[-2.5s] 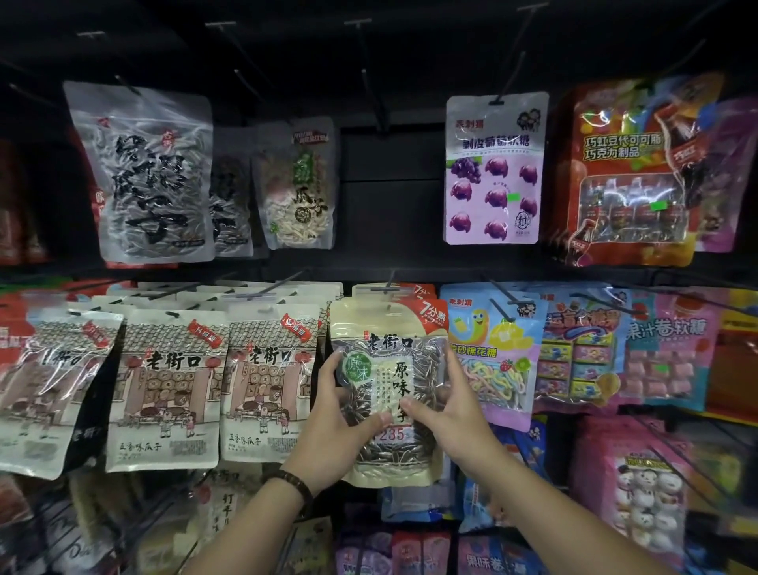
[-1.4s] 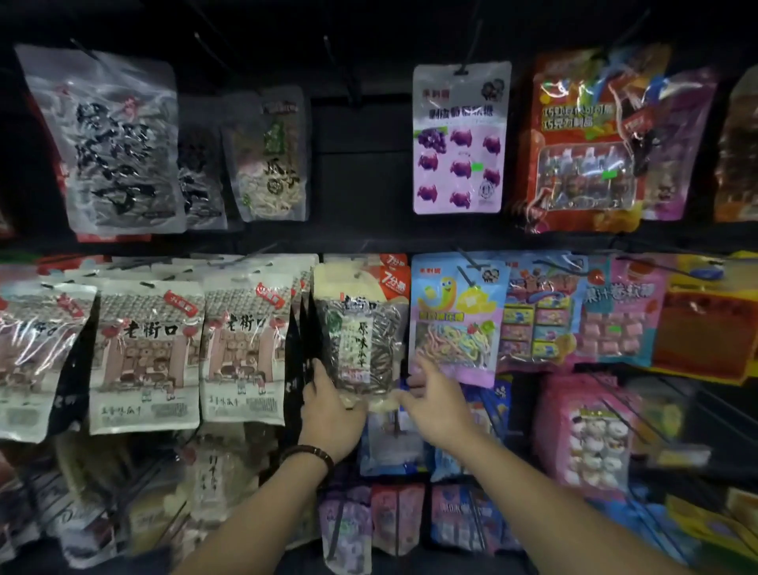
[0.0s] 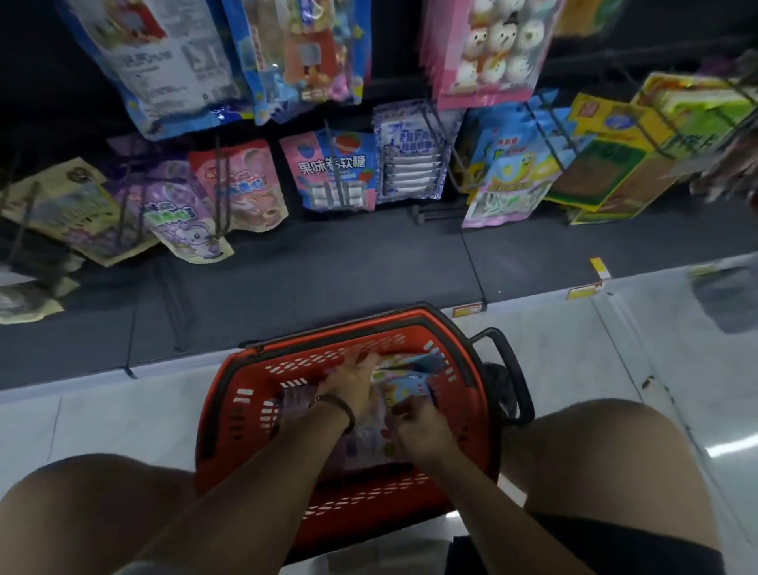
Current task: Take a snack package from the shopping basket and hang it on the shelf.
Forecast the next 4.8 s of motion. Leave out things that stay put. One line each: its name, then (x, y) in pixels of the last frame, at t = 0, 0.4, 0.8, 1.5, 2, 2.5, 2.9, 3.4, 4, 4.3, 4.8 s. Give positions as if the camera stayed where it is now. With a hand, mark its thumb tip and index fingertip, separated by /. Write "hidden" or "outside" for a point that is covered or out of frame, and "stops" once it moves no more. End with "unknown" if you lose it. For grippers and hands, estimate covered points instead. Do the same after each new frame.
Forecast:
blue and pink marshmallow bag: (379, 403) (368, 407) (390, 399) (339, 362) (297, 300) (178, 146) outside hidden hidden outside outside
left hand: (372, 390)/(378, 362) (373, 409)/(368, 376) (407, 496)/(403, 424) (278, 418)/(273, 384) (203, 325)/(208, 301) outside unknown
right hand: (382, 418)/(388, 421) (388, 406)/(388, 418) (409, 404)/(410, 400) (394, 366)/(374, 357) (347, 271)/(341, 266) outside unknown

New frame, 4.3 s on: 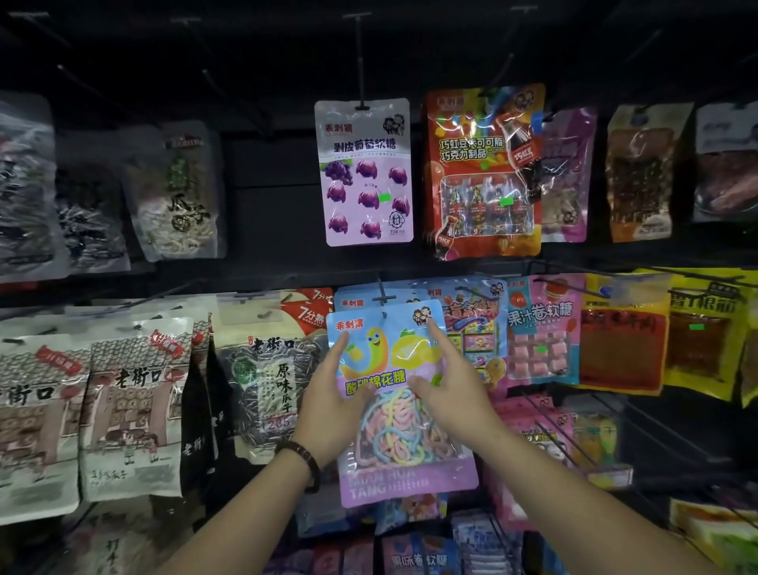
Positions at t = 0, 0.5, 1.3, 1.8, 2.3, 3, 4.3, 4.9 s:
blue and pink marshmallow bag: (398, 402) (387, 366) (385, 330) stops
left hand: (372, 384)/(347, 330) (387, 369)/(344, 319) outside outside outside outside outside outside
right hand: (409, 376)/(427, 319) (400, 373)/(419, 308) outside outside outside outside outside outside

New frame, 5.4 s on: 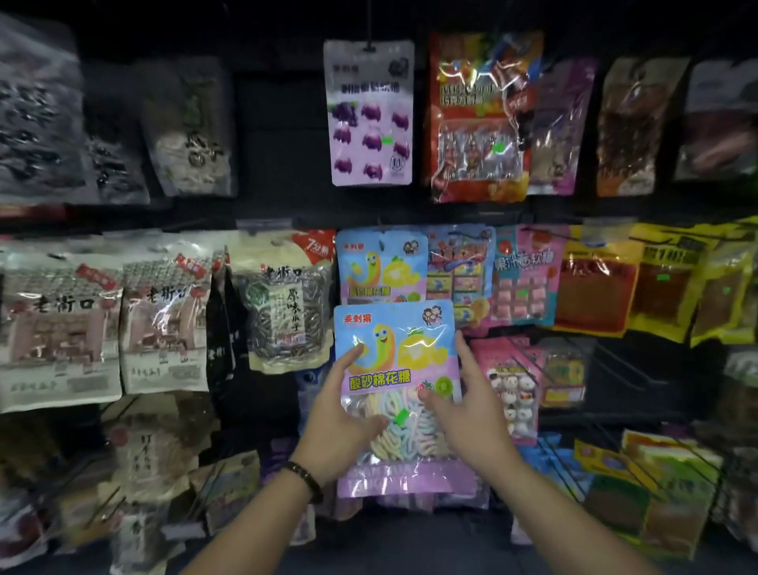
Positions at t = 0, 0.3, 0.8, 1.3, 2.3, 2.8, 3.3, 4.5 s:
blue and pink marshmallow bag: (400, 400) (389, 339) (390, 331) (393, 328) (383, 292) stops
left hand: (384, 420)/(366, 349) (375, 354)/(359, 284) (376, 339)/(355, 272) (379, 333)/(360, 271) (383, 494)/(391, 477) outside outside outside
right hand: (423, 389)/(459, 328) (407, 326)/(438, 269) (406, 319)/(431, 266) (408, 309)/(434, 261) (433, 445)/(428, 432) outside outside outside

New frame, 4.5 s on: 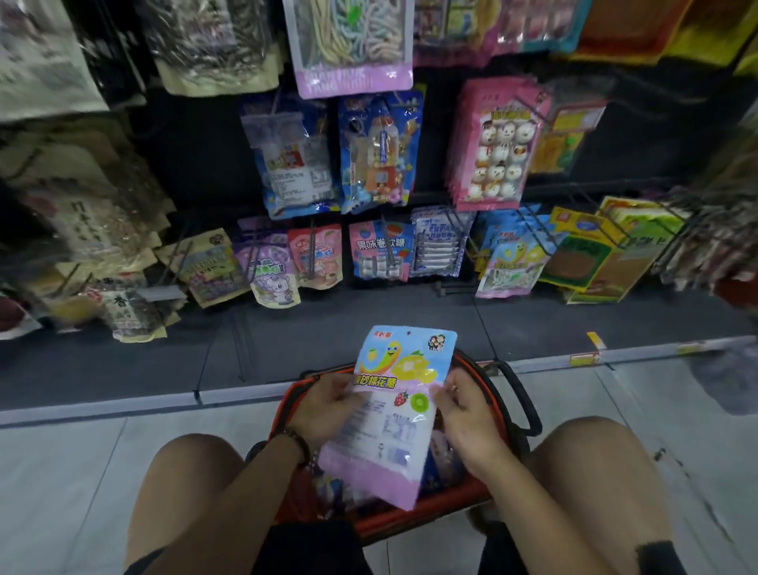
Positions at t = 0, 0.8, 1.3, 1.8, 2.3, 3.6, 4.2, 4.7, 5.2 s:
blue and pink marshmallow bag: (391, 413) (407, 320) (390, 242) (391, 182) outside outside outside stops
left hand: (373, 397)/(370, 387) (382, 324)/(331, 294) (382, 237)/(397, 234) (343, 158)/(330, 133) (344, 55)/outside (325, 27)/outside (336, 205)/(348, 184) (355, 421)/(360, 405) (352, 428)/(366, 411)
right hand: (431, 390)/(436, 398) (443, 310)/(438, 302) (380, 287)/(369, 257) (417, 212)/(444, 114) (403, 23)/outside outside (416, 150)/(401, 113) (400, 407)/(399, 404) (407, 446)/(410, 445)

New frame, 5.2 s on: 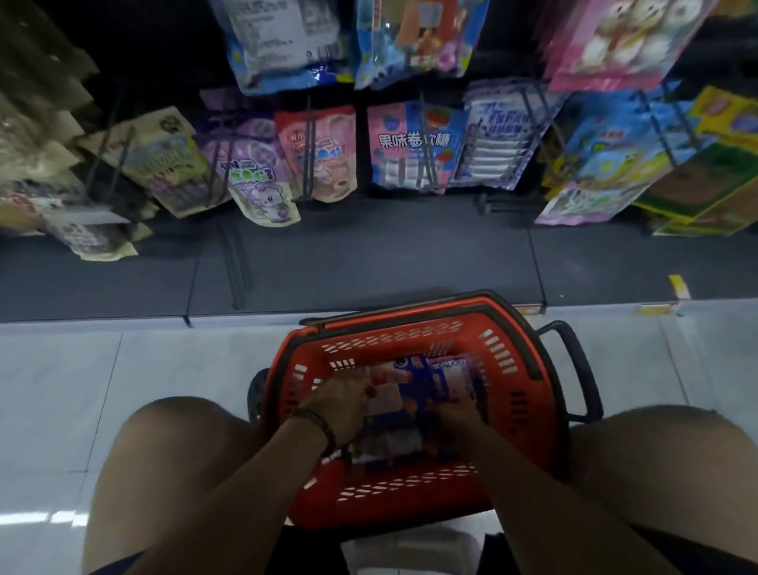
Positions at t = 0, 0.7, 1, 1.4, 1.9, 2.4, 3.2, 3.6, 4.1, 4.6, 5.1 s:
dark blue candy machine toy bag: (400, 403) (397, 421) (408, 478) (430, 522) (473, 533) (476, 486) (510, 78) (492, 35) outside outside outside
left hand: (361, 401)/(380, 378) (367, 385)/(369, 378) (378, 400)/(366, 365) (379, 389)/(366, 347) (471, 460)/(438, 355) (386, 310)/(388, 263) (436, 140)/outside (432, 93)/outside (420, 37)/outside (397, 64)/outside (372, 393)/(374, 377)
right hand: (427, 413)/(429, 408) (428, 386)/(410, 379) (450, 389)/(439, 387) (471, 391)/(465, 358) (431, 391)/(438, 346) (496, 367)/(583, 215) (518, 120)/outside (503, 81)/outside (486, 20)/outside (496, 67)/outside (444, 369)/(444, 369)

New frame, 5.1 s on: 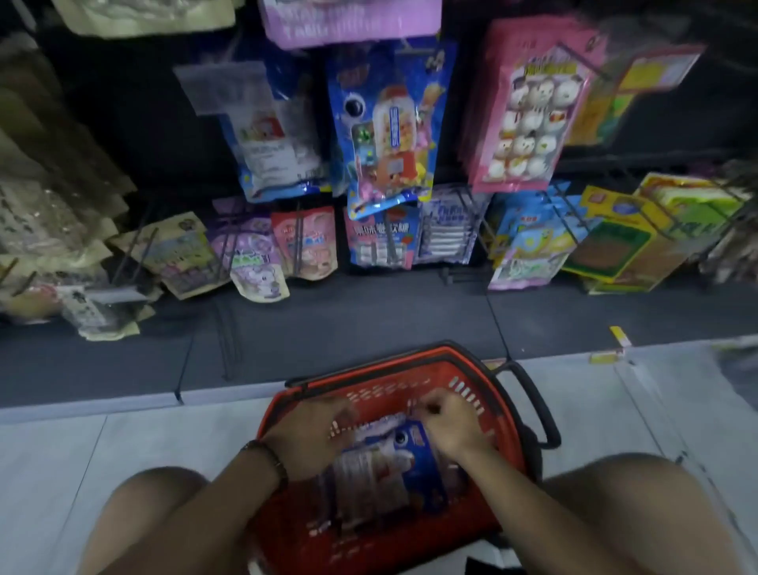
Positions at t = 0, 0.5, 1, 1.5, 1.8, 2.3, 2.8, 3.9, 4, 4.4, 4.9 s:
dark blue candy machine toy bag: (381, 477) (378, 471) (365, 461) (359, 462) (383, 451) (387, 394) (398, 392) (405, 189) (405, 188) (397, 170) (392, 153)
left hand: (353, 430)/(354, 418) (363, 469)/(381, 448) (363, 475)/(368, 464) (349, 452)/(348, 420) (365, 432)/(358, 411) (432, 448)/(403, 405) (363, 361)/(359, 343) (392, 207)/(373, 118) (390, 207)/(372, 120) (388, 181)/(367, 97) (387, 170)/(365, 94)
right hand: (417, 413)/(418, 413) (421, 477)/(431, 454) (405, 461)/(401, 453) (406, 416)/(402, 429) (416, 414)/(410, 403) (394, 389)/(382, 396) (424, 392)/(453, 296) (436, 185)/(468, 94) (434, 184)/(464, 94) (424, 164)/(450, 81) (425, 173)/(445, 95)

